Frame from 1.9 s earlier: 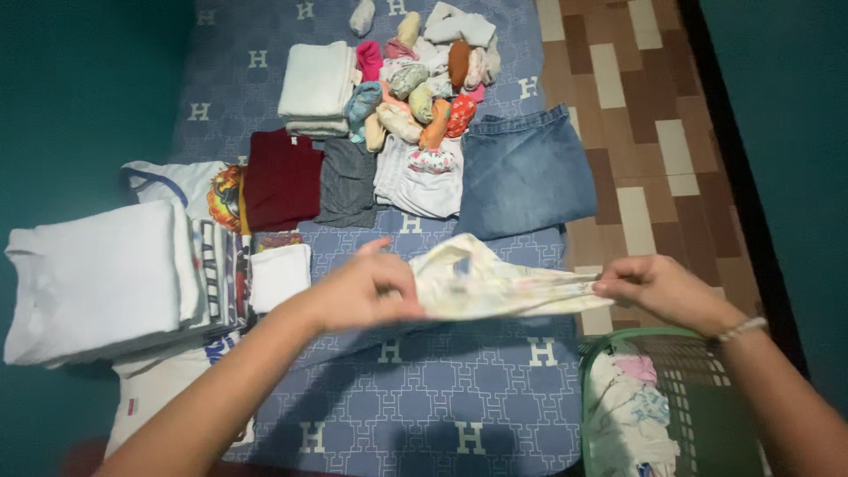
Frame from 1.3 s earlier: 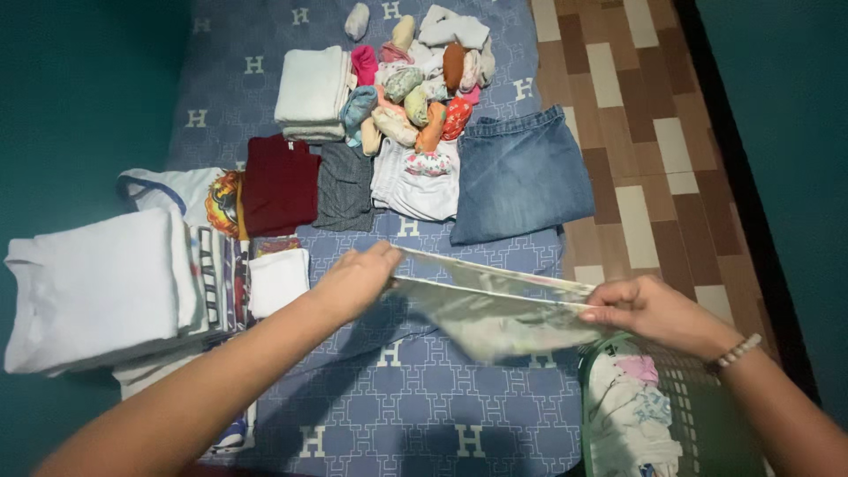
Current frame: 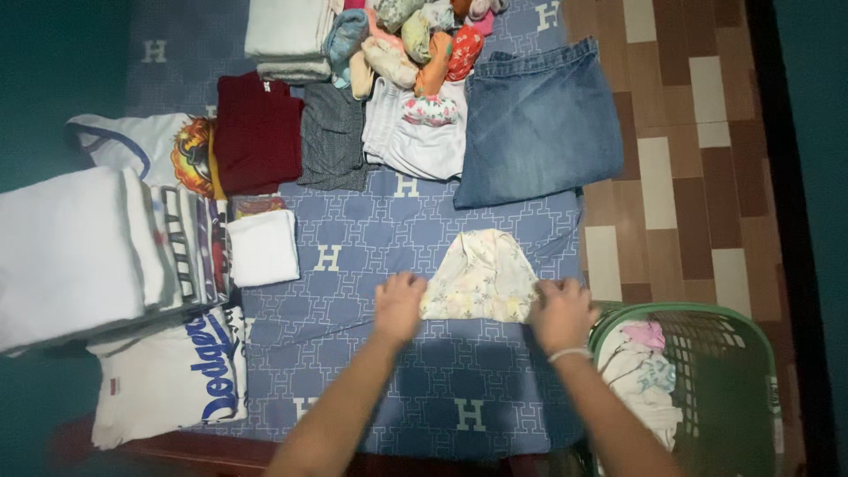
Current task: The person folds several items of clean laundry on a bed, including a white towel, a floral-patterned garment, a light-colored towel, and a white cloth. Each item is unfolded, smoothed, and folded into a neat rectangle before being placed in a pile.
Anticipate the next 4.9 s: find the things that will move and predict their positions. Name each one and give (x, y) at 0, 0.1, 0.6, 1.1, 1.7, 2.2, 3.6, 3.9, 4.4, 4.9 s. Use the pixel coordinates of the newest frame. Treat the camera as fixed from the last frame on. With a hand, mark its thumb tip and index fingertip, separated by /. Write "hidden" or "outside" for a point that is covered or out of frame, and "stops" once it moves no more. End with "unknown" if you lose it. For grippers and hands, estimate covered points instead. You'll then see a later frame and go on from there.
pale floral underwear: (481, 281) (484, 281) (485, 274) (482, 274) (488, 261) (481, 260) (472, 278) (469, 274) (448, 269) (523, 274)
left hand: (414, 300)/(424, 288) (449, 303)/(455, 294) (472, 295)/(474, 291) (472, 297)/(475, 289) (471, 261)/(469, 256) (446, 276)/(447, 279) (459, 281)/(445, 262) (453, 281)/(457, 260) (432, 258)/(428, 242) (493, 332)/(498, 311)
right hand: (538, 305)/(539, 288) (514, 307)/(510, 295) (482, 312)/(479, 295) (484, 297)/(486, 284) (480, 285)/(472, 259) (481, 268)/(481, 260) (476, 273)/(455, 266) (476, 295)/(475, 251) (458, 327)/(457, 319) (537, 271)/(549, 258)

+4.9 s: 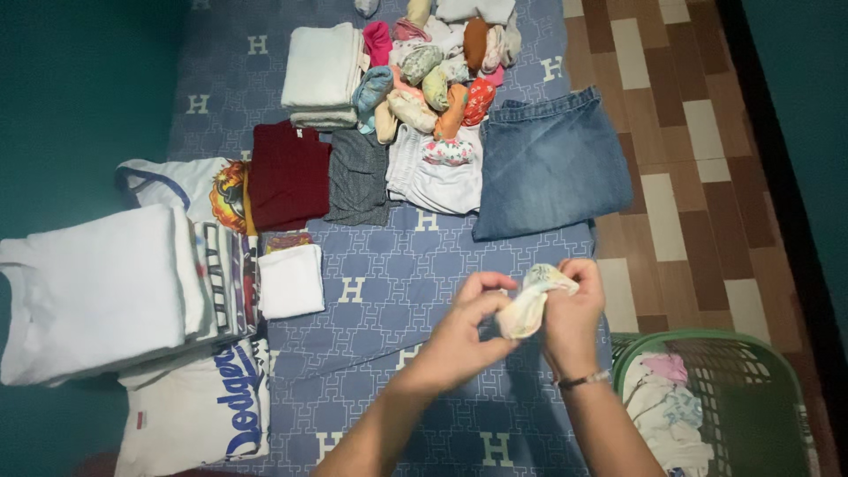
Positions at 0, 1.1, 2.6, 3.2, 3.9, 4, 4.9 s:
pale floral underwear: (533, 301) (481, 293) (383, 63) stops
white T-shirt with blue print: (661, 419) (661, 419) (661, 419) (661, 419) (773, 457) (813, 469) hidden
left hand: (513, 334)/(516, 313) (454, 280)/(447, 267) (563, 350)/(565, 304) (616, 429)/(628, 378) outside/(713, 424) outside/(771, 442) unknown
right hand: (549, 281)/(559, 268) (495, 281)/(511, 288) (621, 357)/(625, 357) (602, 476)/(604, 472) outside/(785, 469) outside/(815, 469) unknown

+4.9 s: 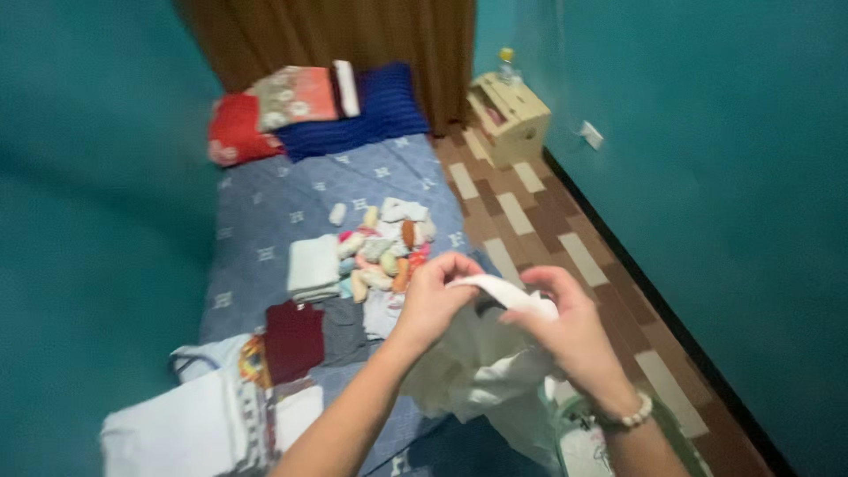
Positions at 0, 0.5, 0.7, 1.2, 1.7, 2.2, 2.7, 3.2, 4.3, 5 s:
white T-shirt with blue print: (488, 364) (432, 344) (434, 345) (416, 359) (417, 403) (404, 408) (391, 425) (394, 399) (433, 450) (388, 455)
left hand: (481, 285)/(480, 275) (292, 306)/(304, 295) (221, 327)/(227, 324) (192, 277)/(206, 267) (153, 322)/(164, 315) (153, 356)/(160, 354) (98, 368)/(120, 350) (132, 331)/(142, 307) (368, 317)/(375, 301) (316, 367)/(325, 352)
right hand: (523, 306)/(523, 279) (572, 243)/(542, 227) (609, 208)/(591, 198) (617, 219)/(613, 208) (628, 262)/(631, 248) (633, 280)/(605, 272) (676, 292)/(639, 284) (611, 312)/(613, 287) (394, 363)/(380, 327) (409, 364)/(391, 384)

